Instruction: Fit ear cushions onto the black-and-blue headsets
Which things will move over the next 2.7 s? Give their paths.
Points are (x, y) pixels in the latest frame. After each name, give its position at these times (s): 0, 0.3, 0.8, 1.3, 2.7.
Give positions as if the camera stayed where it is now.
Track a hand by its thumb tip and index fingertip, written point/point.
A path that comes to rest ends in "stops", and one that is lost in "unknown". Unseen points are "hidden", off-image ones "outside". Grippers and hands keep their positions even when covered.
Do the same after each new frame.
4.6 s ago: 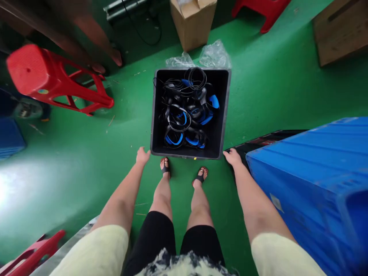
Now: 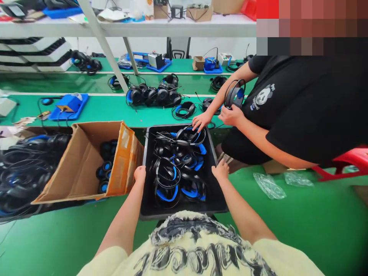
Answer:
right hand: (212, 164)/(217, 157) (193, 164)/(192, 152) (192, 176)/(188, 166) (193, 152)/(190, 151) (200, 206)/(200, 200)

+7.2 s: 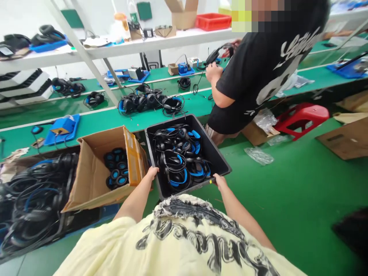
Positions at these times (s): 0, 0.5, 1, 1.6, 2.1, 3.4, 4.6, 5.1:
black-and-blue headset: (173, 163) (173, 163) (173, 150) (203, 155) (191, 175) (190, 162) (203, 151) (177, 142)
left hand: (161, 164)/(159, 165) (154, 183)/(154, 183) (149, 195)/(150, 191) (174, 168)/(166, 148) (170, 176)/(173, 161) (162, 165)/(160, 148) (186, 166)/(179, 154) (166, 137)/(174, 138)
right hand: (212, 172)/(213, 174) (179, 173)/(177, 163) (177, 152)/(177, 148) (207, 160)/(207, 154) (189, 194)/(176, 166) (192, 163)/(194, 152) (203, 134)/(197, 130) (184, 158)/(186, 139)

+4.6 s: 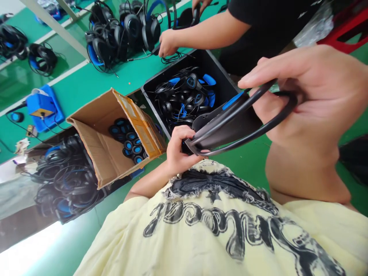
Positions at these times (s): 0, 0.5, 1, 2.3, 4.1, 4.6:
black-and-blue headset: (233, 121) (183, 106) (184, 121) (188, 103) (64, 161) (75, 152)
black-and-blue ear cushion: hidden hidden hidden hidden (99, 132) (55, 168)
left hand: (209, 155)/(194, 136) (165, 105)/(177, 102) (181, 106)/(195, 100) (96, 183)/(102, 178) (61, 174)/(66, 165) (62, 162)/(73, 152)
right hand: (260, 94)/(241, 85) (205, 143)/(203, 105) (198, 165)/(195, 154) (240, 99)/(222, 108) (98, 118)/(101, 125) (47, 158)/(56, 152)

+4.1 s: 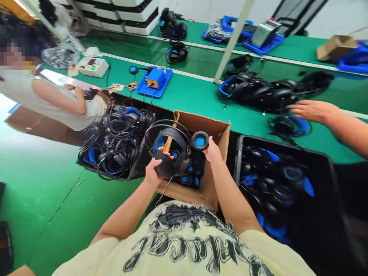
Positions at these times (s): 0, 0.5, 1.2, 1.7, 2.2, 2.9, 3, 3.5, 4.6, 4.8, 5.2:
black-and-blue headset: (169, 148) (198, 160) (195, 153) (194, 152) (191, 154) (192, 156) (192, 156) (188, 151) stops
black-and-blue ear cushion: (200, 141) (192, 172) (200, 165) (189, 168) (186, 167) (184, 170) (183, 170) (182, 169) (185, 166) stops
left hand: (161, 161)/(163, 150) (185, 162)/(188, 151) (177, 165)/(181, 150) (178, 164)/(181, 154) (176, 163)/(178, 155) (178, 165)/(181, 160) (177, 165)/(180, 160) (174, 160)/(176, 154) stops
right hand: (217, 135)/(208, 138) (206, 164)/(201, 156) (188, 172)/(198, 149) (172, 178)/(194, 149) (171, 178)/(190, 151) (170, 179)/(189, 153) (170, 179)/(188, 153) (167, 177)/(187, 154) (171, 174)/(191, 152) stops

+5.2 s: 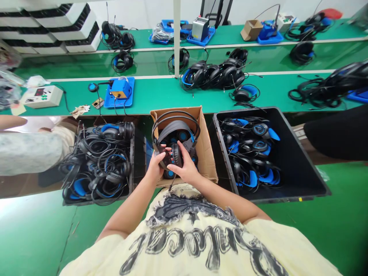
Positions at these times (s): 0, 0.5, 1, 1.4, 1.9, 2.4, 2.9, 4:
black-and-blue headset: (175, 139) (183, 144) (184, 145) (185, 145) (184, 146) (184, 146) (184, 146) (173, 147)
black-and-blue ear cushion: (177, 155) (177, 157) (177, 158) (177, 159) (175, 160) (174, 161) (175, 160) (169, 159)
left hand: (165, 153)/(164, 147) (170, 159)/(169, 150) (173, 159)/(170, 150) (173, 159)/(172, 150) (173, 159)/(171, 152) (172, 159)/(171, 152) (173, 157)/(171, 151) (165, 154)/(164, 152)
right hand: (167, 166)/(177, 142) (167, 168)/(176, 143) (168, 169)/(176, 144) (167, 169)/(176, 144) (166, 171)/(174, 145) (166, 172)/(174, 146) (166, 170)/(174, 146) (194, 119)/(196, 109)

